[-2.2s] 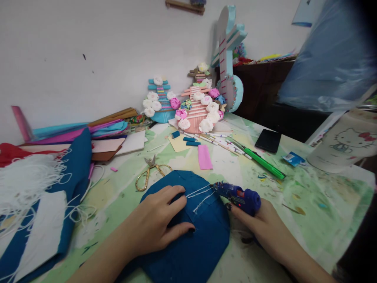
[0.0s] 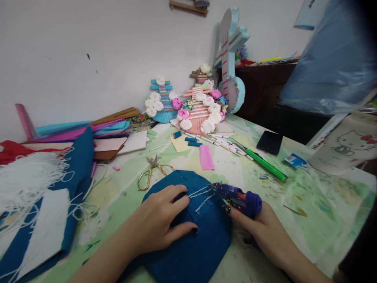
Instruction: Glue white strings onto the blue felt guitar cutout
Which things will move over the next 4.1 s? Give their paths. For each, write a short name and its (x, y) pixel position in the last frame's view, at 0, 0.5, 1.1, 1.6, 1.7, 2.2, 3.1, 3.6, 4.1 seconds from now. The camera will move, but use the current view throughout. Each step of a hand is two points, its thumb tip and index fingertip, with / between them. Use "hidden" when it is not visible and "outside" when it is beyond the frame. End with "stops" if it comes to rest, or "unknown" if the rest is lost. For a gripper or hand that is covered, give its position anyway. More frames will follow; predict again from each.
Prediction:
blue felt guitar cutout: (190, 226) (190, 226) (189, 226) (189, 226) (189, 226) (189, 227) (187, 227) (188, 226) (182, 229)
dark blue hot glue gun: (240, 200) (236, 204) (234, 203) (235, 203) (232, 205) (228, 210) (226, 216) (222, 218) (228, 235)
left hand: (194, 224)/(193, 204) (194, 224)/(192, 205) (194, 225)/(192, 205) (194, 225)/(191, 205) (194, 225)/(191, 205) (195, 227)/(191, 203) (194, 228)/(190, 204) (193, 226)/(189, 204) (191, 222)/(186, 201)
right hand: (227, 207)/(224, 211) (224, 212)/(225, 220) (223, 210)/(223, 215) (223, 209)/(226, 218) (222, 211)/(223, 219) (217, 218)/(218, 221) (215, 223)/(217, 229) (214, 225)/(217, 232) (216, 239)/(218, 241)

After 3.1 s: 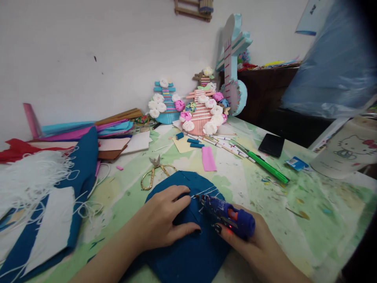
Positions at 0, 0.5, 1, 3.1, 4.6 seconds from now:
blue felt guitar cutout: (191, 226) (192, 226) (186, 229) (183, 262) (177, 238)
dark blue hot glue gun: (230, 216) (226, 218) (233, 235) (344, 227) (344, 227)
right hand: (219, 224)/(221, 229) (217, 225)/(220, 233) (220, 238)/(221, 241) (248, 181)/(241, 172) (202, 164)/(200, 167)

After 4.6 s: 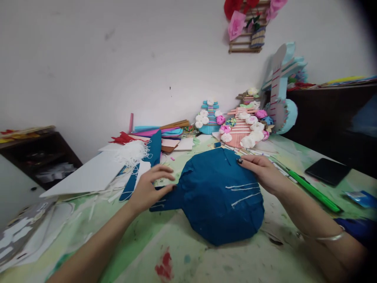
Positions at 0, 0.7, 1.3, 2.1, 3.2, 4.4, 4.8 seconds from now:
blue felt guitar cutout: (217, 195) (192, 169) (192, 163) (199, 165) (197, 163) (201, 168) (200, 166)
left hand: (173, 183)/(173, 182) (176, 177)/(178, 165) (173, 178)/(170, 163) (172, 176)/(168, 162) (221, 159)/(225, 163) (230, 137)/(229, 145) (204, 102)/(203, 101)
right hand: (238, 161)/(235, 165) (207, 199)/(195, 188) (221, 167)/(228, 152) (223, 170)/(220, 166) (221, 173)/(219, 169) stops

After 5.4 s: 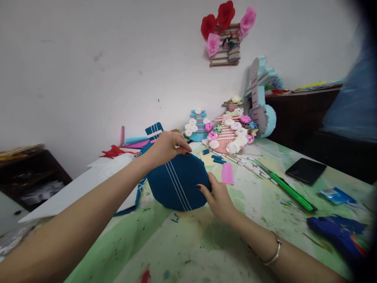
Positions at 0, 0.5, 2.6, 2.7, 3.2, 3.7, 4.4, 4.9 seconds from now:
blue felt guitar cutout: (178, 178) (178, 178) (198, 158) (198, 158) (194, 158) (193, 158) (192, 158) (194, 154)
left hand: (189, 149)/(194, 152) (186, 147)/(191, 154) (87, 256)/(93, 257) (121, 240)/(127, 238) (195, 189)/(194, 196) (192, 195)/(192, 196) (189, 200)/(192, 193) (185, 203)/(189, 187)
right hand: (199, 183)/(199, 182) (199, 184)/(199, 181) (216, 166)/(216, 162) (216, 166)/(216, 162) (215, 168)/(214, 161) (214, 169)/(214, 162) (211, 171)/(213, 166) (211, 170)/(213, 161)

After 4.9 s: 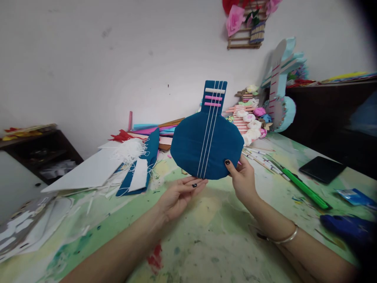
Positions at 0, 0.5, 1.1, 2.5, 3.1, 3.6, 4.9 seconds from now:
blue felt guitar cutout: (207, 142) (216, 143) (209, 154) (211, 149) (211, 150) (208, 152) (201, 157)
length of white string: hidden hidden hidden (178, 74) (234, 168) (219, 175) (211, 178)
left hand: (196, 189)/(200, 175) (189, 177)/(189, 182) (153, 161)/(152, 161) outside (221, 68)/(219, 66) (201, 92)/(201, 90) (189, 97)/(189, 91)
right hand: (226, 159)/(227, 151) (232, 155)/(234, 149) (227, 157)/(227, 153) (232, 156)/(230, 152) (234, 157)/(230, 152) (233, 158)/(228, 153) (226, 162)/(222, 155)

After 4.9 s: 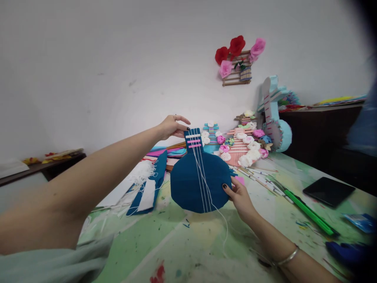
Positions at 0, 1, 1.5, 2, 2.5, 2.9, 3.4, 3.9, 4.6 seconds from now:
blue felt guitar cutout: (200, 178) (202, 183) (198, 184) (200, 169) (196, 157) (188, 150) (194, 163) (181, 160) (183, 155)
length of white string: (211, 198) (210, 200) (211, 202) (207, 190) (202, 175) (192, 167) (194, 179) (182, 174) (182, 170)
left hand: (189, 130)/(189, 124) (187, 140)/(188, 138) (182, 142)/(183, 141) (174, 135)/(175, 132) (166, 125)/(168, 123) (153, 118)/(157, 115) (166, 126)/(170, 124) (155, 125)/(158, 124) (155, 124)/(158, 122)
right hand: (222, 183)/(221, 176) (221, 185)/(219, 179) (215, 196)/(217, 189) (219, 209)/(214, 202) (213, 200)/(207, 205) (218, 188)/(216, 189) (219, 186)/(220, 194) (238, 173)/(239, 179) (224, 185)/(224, 176)

